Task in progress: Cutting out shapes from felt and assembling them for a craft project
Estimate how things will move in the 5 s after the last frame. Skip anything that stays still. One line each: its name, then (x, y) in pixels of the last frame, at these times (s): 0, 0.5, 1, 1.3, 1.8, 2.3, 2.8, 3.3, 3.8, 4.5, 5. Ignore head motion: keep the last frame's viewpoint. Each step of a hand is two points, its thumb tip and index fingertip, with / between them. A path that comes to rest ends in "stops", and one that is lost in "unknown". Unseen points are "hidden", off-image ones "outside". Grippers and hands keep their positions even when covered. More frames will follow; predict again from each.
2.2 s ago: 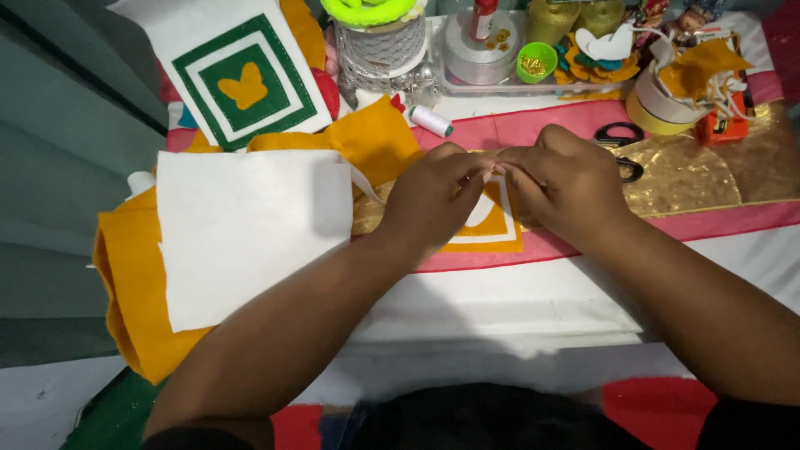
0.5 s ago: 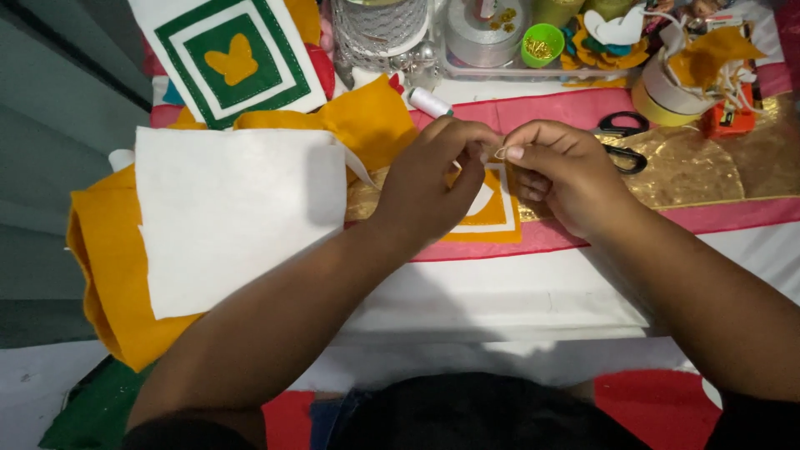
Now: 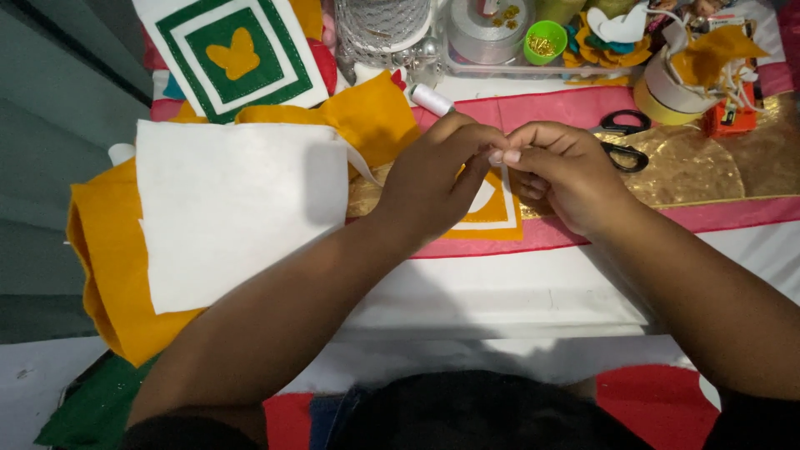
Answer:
needle with white thread: (502, 154) (494, 144) (482, 152) (493, 150) (502, 150) (495, 151) (498, 148) (496, 146) (490, 155) (500, 150) (505, 158)
left hand: (490, 149)/(505, 143) (480, 134)/(488, 131) (466, 126)/(476, 132) (475, 139)/(482, 137) (499, 166)/(500, 171) (490, 151)/(496, 145) (487, 147)/(496, 146) (488, 149)/(497, 147) (487, 147)/(488, 151) (482, 144)/(480, 117) (497, 153)/(498, 134)
right hand: (506, 160)/(501, 159) (504, 162)/(497, 156) (498, 166)/(490, 163) (511, 147)/(504, 143) (512, 143)/(508, 139) (500, 159)/(499, 144) (502, 152)/(507, 144) (505, 151)/(507, 143) (503, 156)/(495, 159) (508, 141)/(502, 143) (521, 144)/(514, 148)

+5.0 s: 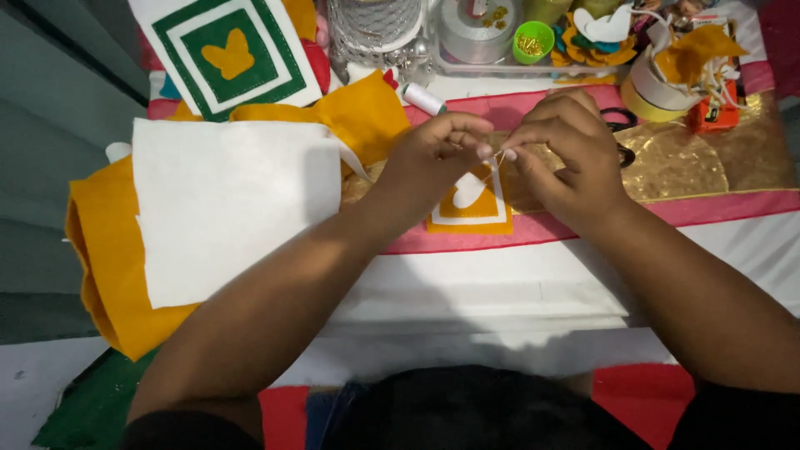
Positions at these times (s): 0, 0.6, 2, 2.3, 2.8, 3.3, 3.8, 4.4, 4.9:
black-handled scissors: (620, 131) (620, 131) (620, 131) (620, 131) (620, 131) (620, 131) (605, 131) (606, 113) (524, 151)
needle with white thread: (498, 156) (498, 155) (500, 142) (499, 142) (488, 148) (464, 120) (467, 118) (468, 120) (463, 128)
left hand: (490, 151)/(491, 133) (489, 165)/(497, 148) (478, 147)/(481, 149) (472, 145)/(478, 143) (470, 132)/(472, 137) (455, 112)/(456, 116) (454, 122)/(461, 112) (457, 126)/(447, 101) (456, 126)/(440, 99)
right hand: (513, 142)/(506, 146) (504, 149)/(503, 144) (530, 148)/(504, 149) (531, 144)/(507, 149) (517, 178)/(499, 183) (618, 113)/(603, 101) (603, 143)/(591, 119) (588, 124)/(580, 99) (537, 172)/(510, 144)

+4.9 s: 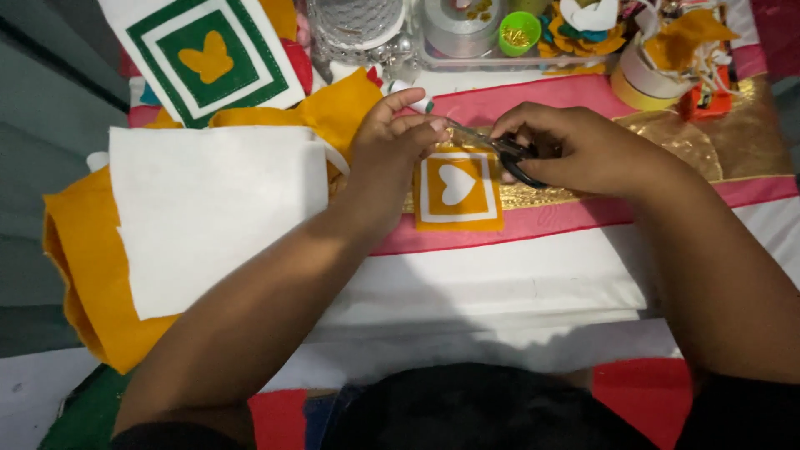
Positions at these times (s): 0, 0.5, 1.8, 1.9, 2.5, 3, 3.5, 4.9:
orange felt square with white heart and border: (458, 186) (458, 186) (458, 186) (458, 186) (458, 186) (455, 187) (455, 188) (466, 141)
black-handled scissors: (502, 149) (494, 146) (551, 116) stops
needle with white thread: (448, 124) (438, 111) (479, 136) (503, 157) (586, 176) (596, 60) (569, 71) hidden
left hand: (439, 123)/(424, 95) (427, 115)/(413, 90) (461, 134)/(463, 113) (488, 159)/(494, 151) (522, 260)/(538, 256) (450, 168)/(412, 171) (430, 176)/(433, 166) (432, 101)/(444, 105)
right hand: (525, 166)/(497, 139) (518, 165)/(492, 134) (508, 119)/(488, 166) (525, 115)/(474, 164) (682, 2)/(670, 26) (616, 44)/(601, 32) (587, 73)/(570, 81) (503, 121)/(511, 136)

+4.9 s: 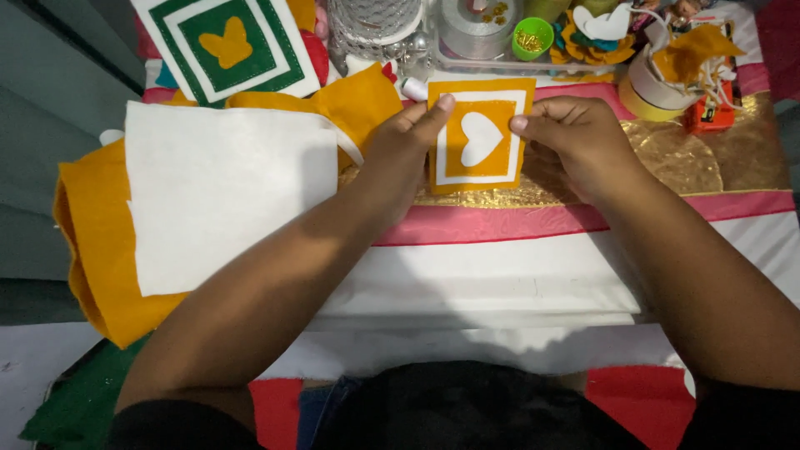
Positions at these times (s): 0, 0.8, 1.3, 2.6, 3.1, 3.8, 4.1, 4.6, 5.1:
orange felt square with white heart and border: (480, 136) (484, 133) (476, 152) (479, 149) (465, 151) (486, 157) (496, 154) (504, 172) (464, 187)
left hand: (447, 96)/(457, 103) (470, 116)/(468, 105) (485, 136)/(470, 128) (478, 138)/(470, 133) (468, 135)/(456, 127) (452, 123)/(460, 100) (467, 125)/(475, 96) (490, 148)/(496, 131) (471, 159)/(473, 139)
right hand: (515, 121)/(522, 136) (521, 114)/(523, 122) (508, 124)/(512, 129) (605, 92)/(593, 101) (536, 111)/(517, 111) (514, 131)/(520, 133) (509, 136)/(517, 140) (511, 145)/(517, 145) (496, 157)/(487, 158)

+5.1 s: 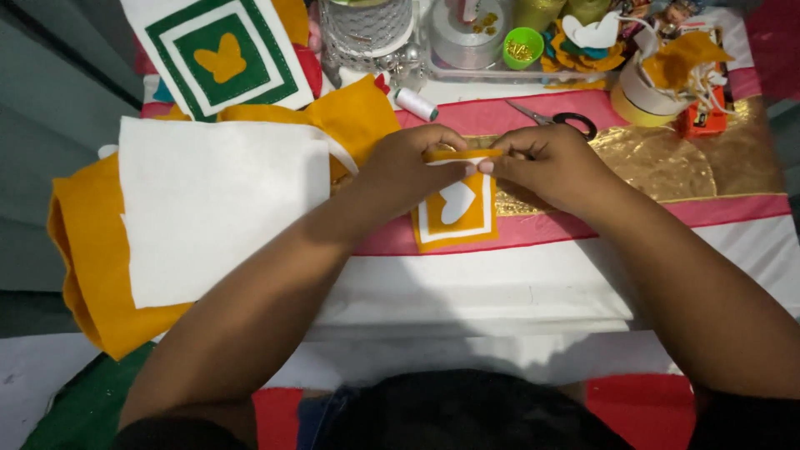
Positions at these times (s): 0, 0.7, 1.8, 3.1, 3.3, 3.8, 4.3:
orange felt square with white heart and border: (455, 200) (458, 195) (454, 193) (460, 198) (459, 197) (457, 202) (455, 218)
left hand: (465, 169)/(467, 150) (467, 156)/(478, 150) (466, 155)/(481, 141) (473, 159)/(485, 143) (475, 161)/(484, 143) (476, 158)/(481, 122) (474, 174)/(476, 147)
right hand: (490, 167)/(481, 169) (521, 128)/(507, 133) (496, 150)/(484, 145) (505, 153)/(491, 146) (502, 154)/(491, 149) (500, 164)/(488, 160) (500, 161)/(485, 158)

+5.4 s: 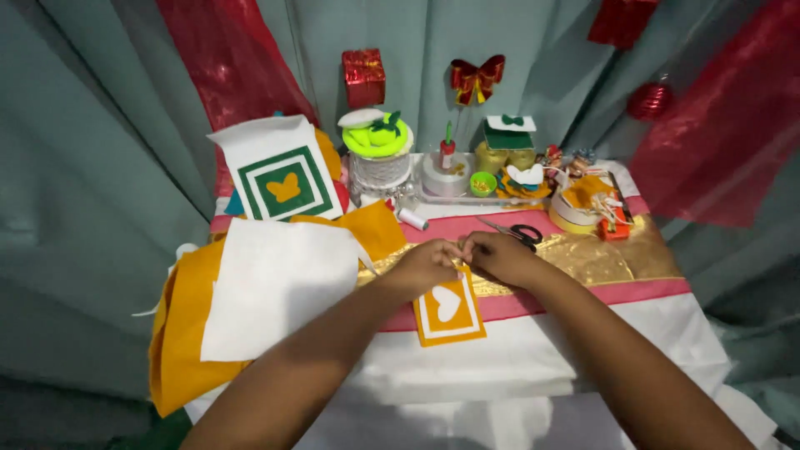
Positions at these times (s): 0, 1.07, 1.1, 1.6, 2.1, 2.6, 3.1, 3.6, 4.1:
orange felt square with white heart and border: (446, 304) (448, 294) (447, 296) (448, 297) (450, 300) (449, 292) (448, 292) (449, 286) (453, 279)
left hand: (461, 275)/(459, 253) (450, 268)/(455, 251) (450, 267)/(455, 251) (451, 267)/(456, 249) (453, 269)/(461, 250) (459, 255)/(458, 238) (451, 256)/(456, 238) (449, 253)/(450, 241) (450, 246)/(450, 228)

